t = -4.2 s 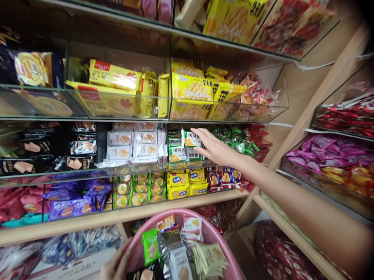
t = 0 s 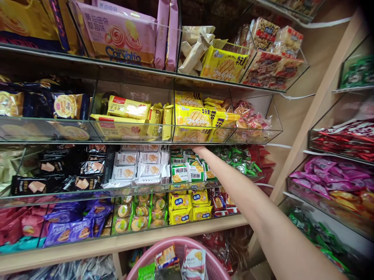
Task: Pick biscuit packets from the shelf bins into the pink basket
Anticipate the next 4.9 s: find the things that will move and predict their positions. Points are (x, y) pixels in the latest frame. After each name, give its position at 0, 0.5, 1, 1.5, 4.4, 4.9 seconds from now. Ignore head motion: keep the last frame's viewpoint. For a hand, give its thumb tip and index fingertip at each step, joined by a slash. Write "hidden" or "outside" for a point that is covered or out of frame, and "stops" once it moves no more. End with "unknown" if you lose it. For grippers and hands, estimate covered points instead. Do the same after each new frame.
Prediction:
green and white biscuit packet: hidden hidden (199, 156) outside outside outside

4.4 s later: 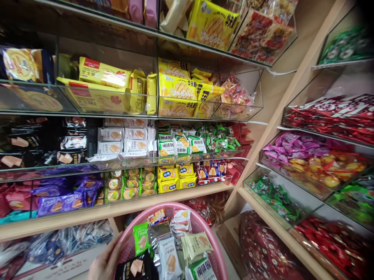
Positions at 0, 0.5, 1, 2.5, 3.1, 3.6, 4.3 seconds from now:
pink plastic basket: (169, 250) (169, 250) (168, 250) (168, 255) (165, 269) outside outside
bunch of small yellow biscuit packets: (167, 173) (167, 173) (167, 173) (166, 175) (166, 177) outside outside

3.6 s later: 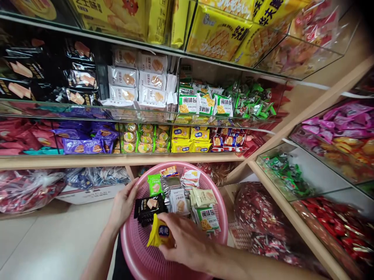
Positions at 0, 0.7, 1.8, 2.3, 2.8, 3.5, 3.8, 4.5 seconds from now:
pink plastic basket: (174, 222) (173, 221) (175, 220) (174, 215) (175, 211) (177, 199) stops
bunch of small yellow biscuit packets: (160, 232) (152, 236) (153, 239) (152, 232) (156, 231) hidden hidden hidden
right hand: (162, 247)/(156, 219) (157, 241)/(153, 238) (157, 238)/(152, 231) (154, 235)/(150, 227) (147, 229)/(148, 211) (183, 135)/(178, 128) (185, 134)/(178, 127) (186, 135)/(177, 127)

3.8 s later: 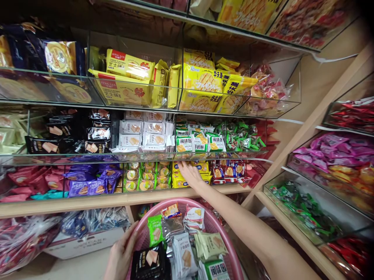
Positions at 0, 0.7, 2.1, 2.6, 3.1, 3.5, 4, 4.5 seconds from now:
pink plastic basket: (182, 249) (182, 249) (180, 260) (181, 257) (182, 253) (182, 242) (181, 238) (182, 237)

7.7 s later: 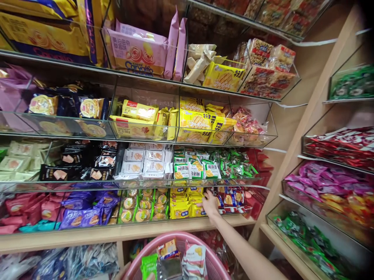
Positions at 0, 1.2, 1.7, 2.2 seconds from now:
right hand: (203, 196)/(207, 187) (200, 197)/(204, 186) (200, 197)/(199, 186) (198, 195)/(198, 187)

